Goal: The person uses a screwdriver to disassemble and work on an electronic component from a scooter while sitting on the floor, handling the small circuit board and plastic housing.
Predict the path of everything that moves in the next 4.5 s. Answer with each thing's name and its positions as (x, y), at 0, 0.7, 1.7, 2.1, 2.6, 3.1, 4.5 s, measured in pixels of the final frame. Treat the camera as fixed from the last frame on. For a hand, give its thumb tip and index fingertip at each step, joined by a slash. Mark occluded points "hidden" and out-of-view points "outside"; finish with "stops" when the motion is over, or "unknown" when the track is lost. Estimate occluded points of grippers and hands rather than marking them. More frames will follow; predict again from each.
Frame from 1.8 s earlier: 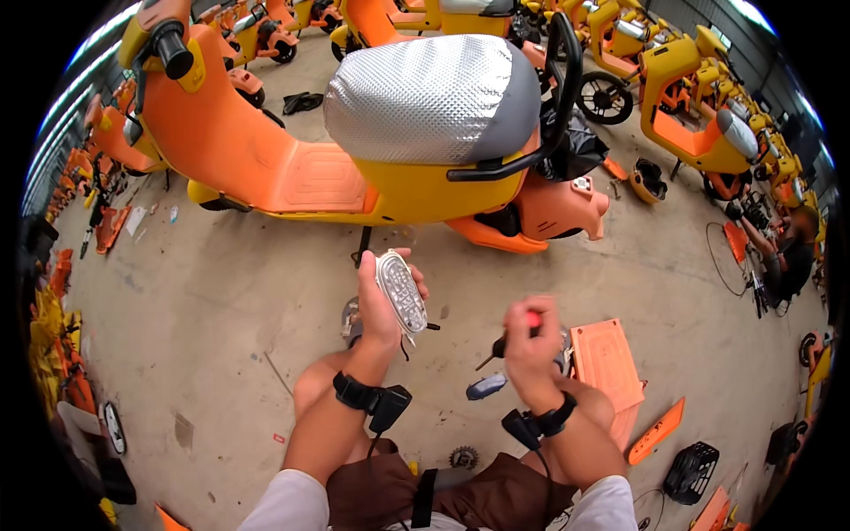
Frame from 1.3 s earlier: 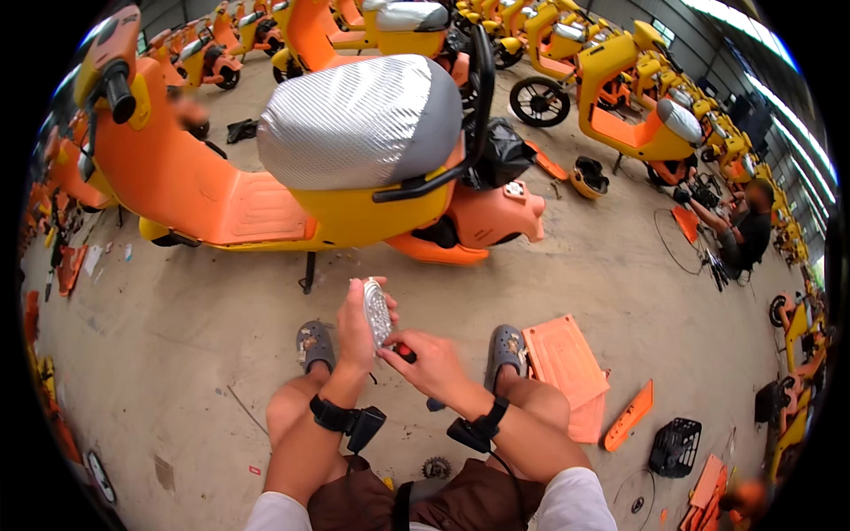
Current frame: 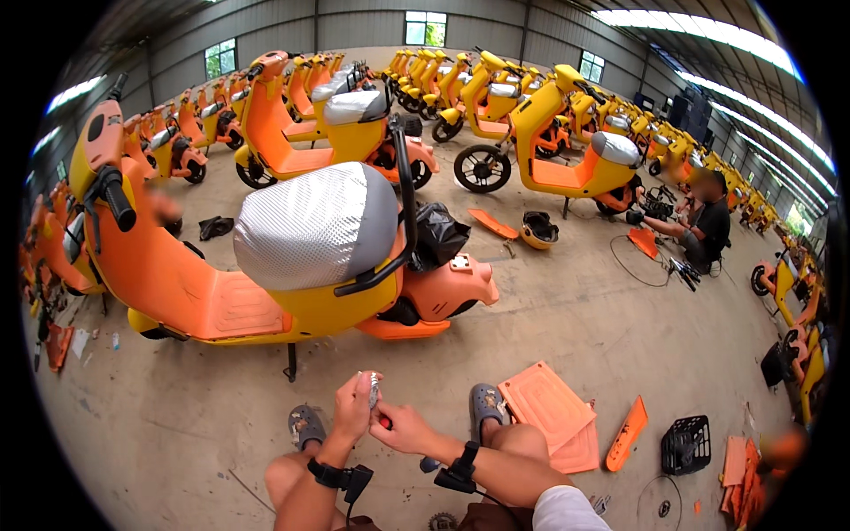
black and red screwdriver: (384, 422) (371, 430) hidden hidden hidden (415, 401) (392, 417)
white plastic lamp housing: (371, 392) (361, 397) (337, 399) (343, 407) (360, 404) (308, 394) (313, 392)
oval LED circuit board with chrome reflector: (375, 392) hidden hidden hidden hidden (312, 394) (319, 394)
left hand: (365, 374)/(379, 378) (377, 393)/(370, 390) (353, 398)/(343, 394) (359, 409)/(350, 402) (374, 405)/(368, 398) (287, 353)/(308, 353) (298, 359)/(318, 363)
right hand: (370, 426)/(377, 419) (358, 435)/(363, 426) (389, 474)/(398, 473) (435, 490)/(438, 490) (429, 491)/(432, 489) (437, 377)/(433, 359) (420, 414)/(419, 399)

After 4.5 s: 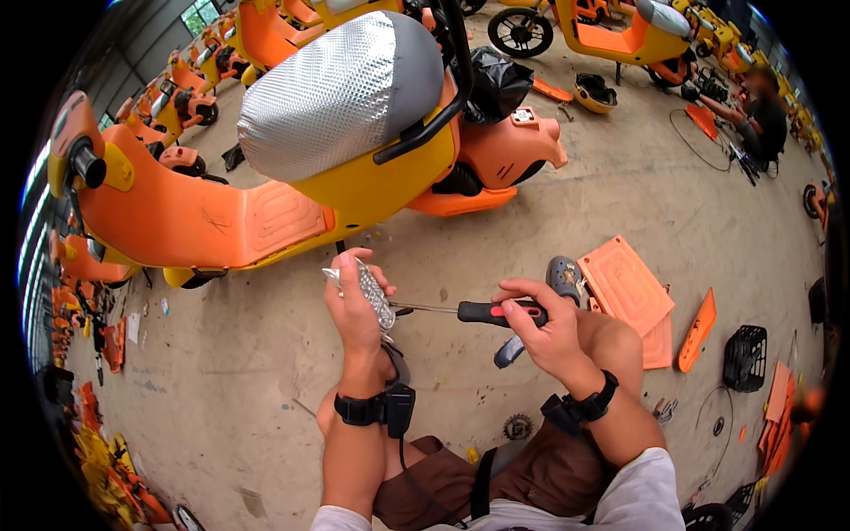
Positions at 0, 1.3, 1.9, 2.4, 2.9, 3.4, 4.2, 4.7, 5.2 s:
black and red screwdriver: (473, 312) (460, 316) (455, 323) (480, 314) stops
white plastic lamp housing: (367, 293) (333, 301) (357, 306) (378, 294) (369, 287) (371, 295) stops
oval LED circuit board with chrome reflector: (375, 295) (341, 302) (370, 306) (376, 304) (381, 303) (386, 301) (384, 303) (381, 300) (389, 304)
left hand: (341, 255)/(370, 255) (291, 278)/(328, 260) (341, 277)/(361, 260) (383, 265)/(397, 266) (373, 259)/(388, 267) (361, 257)/(379, 264) (357, 257)/(379, 264) (348, 258)/(373, 263) (359, 258)/(379, 262)
right hand: (508, 305)/(505, 284) (490, 314)/(491, 283) (481, 312)/(476, 331) (502, 306)/(500, 290) (500, 305)/(501, 274) (500, 310)/(502, 277) (501, 309)/(502, 278) (500, 314)/(505, 276) (503, 308)/(510, 268)

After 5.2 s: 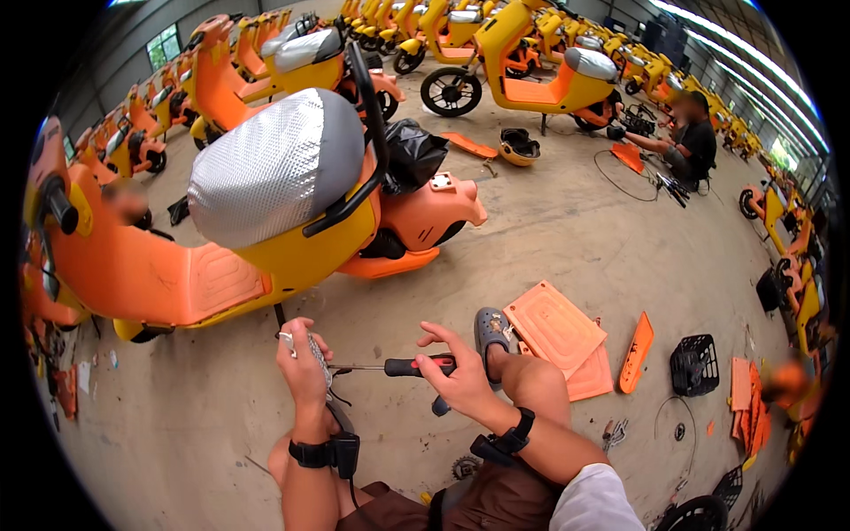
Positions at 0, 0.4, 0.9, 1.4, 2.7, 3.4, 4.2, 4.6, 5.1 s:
white plastic lamp housing: (305, 356) (303, 352) (295, 345) (298, 354) (301, 356) (305, 350) (289, 356) (294, 354) (288, 361)
oval LED circuit board with chrome reflector: (320, 361) (315, 356) (311, 355) (308, 354) (309, 357) (318, 354) (303, 356) (306, 354) (297, 361)
left hand: (291, 321)/(309, 324) (294, 322)/(309, 321) (304, 322)/(316, 323) (285, 321)/(301, 317) (271, 326)/(297, 321) (294, 322)/(309, 323) (281, 330)/(297, 326) (281, 331)/(297, 326) (263, 332)/(286, 325)
right hand: (421, 359)/(424, 324) (418, 368)/(417, 350) (407, 380)/(406, 377) (424, 347)/(419, 345) (421, 371)/(423, 327) (429, 367)/(428, 331) (430, 352)/(436, 322) (429, 361)/(438, 319) (418, 377)/(424, 324)

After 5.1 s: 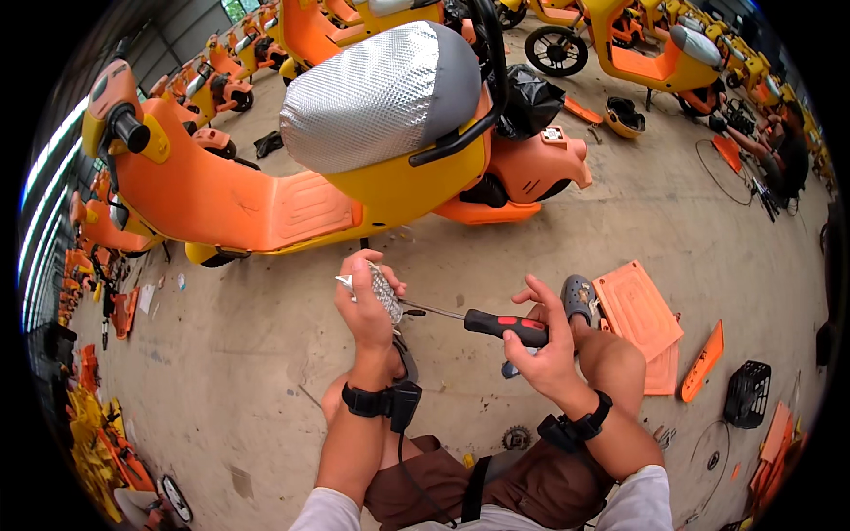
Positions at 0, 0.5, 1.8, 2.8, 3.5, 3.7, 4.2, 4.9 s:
right hand: (511, 332)/(531, 277) (514, 323)/(539, 274) (517, 321)/(533, 271) (520, 314)/(533, 270) (525, 313)/(531, 273) (527, 311)/(534, 266) (525, 310)/(532, 270) (525, 302)/(532, 269)

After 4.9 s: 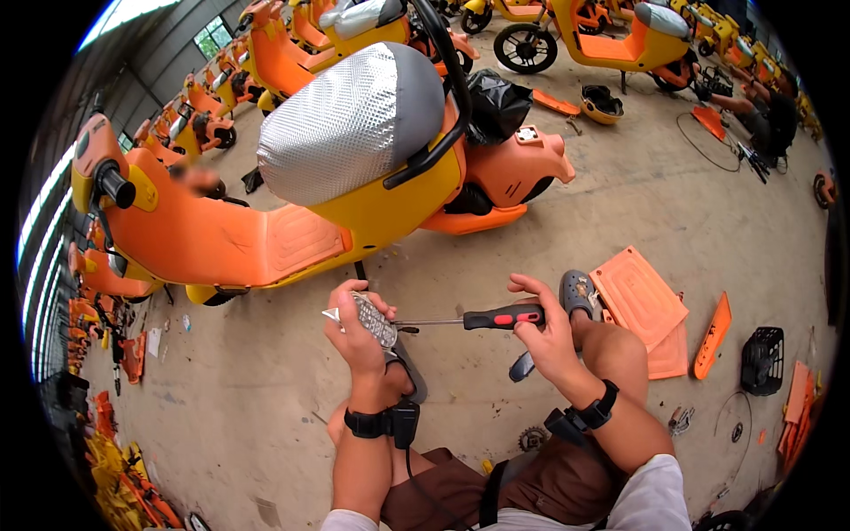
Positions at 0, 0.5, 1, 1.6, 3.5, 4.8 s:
black and red screwdriver: (475, 320) (476, 320) (486, 315) (497, 307) (501, 348) (525, 393)
white plastic lamp housing: (367, 321) (363, 321) (361, 313) (380, 315) (445, 303) (430, 293)
oval LED circuit board with chrome reflector: (375, 320) (371, 319) (382, 326) (394, 335) hidden hidden
left hand: (339, 293)/(364, 284) (335, 292)/(361, 285) (360, 282)/(366, 280) (402, 295)/(392, 284) (458, 300)/(459, 305) (445, 294)/(425, 294)
right hand: (511, 307)/(514, 274) (510, 301)/(507, 292) (523, 297)/(520, 290) (534, 290)/(531, 287) (491, 328)/(493, 323) (506, 380)/(510, 372)

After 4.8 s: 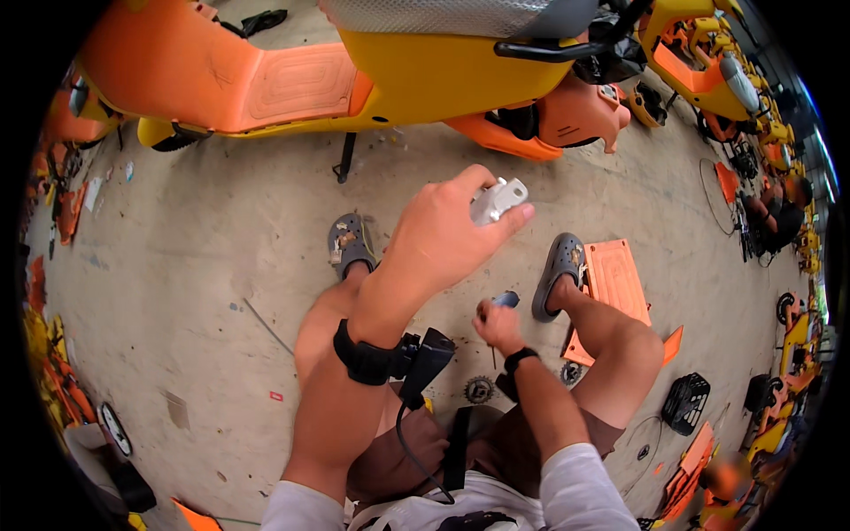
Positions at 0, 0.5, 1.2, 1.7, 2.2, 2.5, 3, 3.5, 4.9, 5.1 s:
black and red screwdriver: (491, 340) (549, 312) (535, 264) (549, 259) (606, 240) (587, 282) (617, 237) (620, 228) (555, 231) (554, 237)
white plastic lamp housing: (498, 200) (476, 214) (504, 234) (501, 236) (489, 239) (499, 252) (522, 266) (503, 225) (496, 259) (484, 273)
oval LED circuit board with chrome reflector: hidden (488, 221) (511, 213) (525, 204) (592, 189) (604, 191) (614, 183) (619, 179) (520, 205) (518, 205)
left hand: (526, 210)/(485, 198) (495, 142)/(493, 165) (512, 156)/(510, 181) (515, 172)/(498, 183) (503, 198)/(492, 196) (517, 222)/(504, 207) (541, 287)/(526, 207) (518, 238)/(500, 183) (510, 217)/(503, 205) (508, 208)/(501, 207)
right hand: (476, 319)/(481, 312) (527, 243)/(511, 231) (514, 261)/(503, 244) (541, 244)/(536, 249) (599, 215)/(582, 218) (608, 214)/(587, 217) (620, 205)/(602, 202) (626, 205)/(611, 202) (547, 223)/(530, 237) (546, 226)/(530, 238)

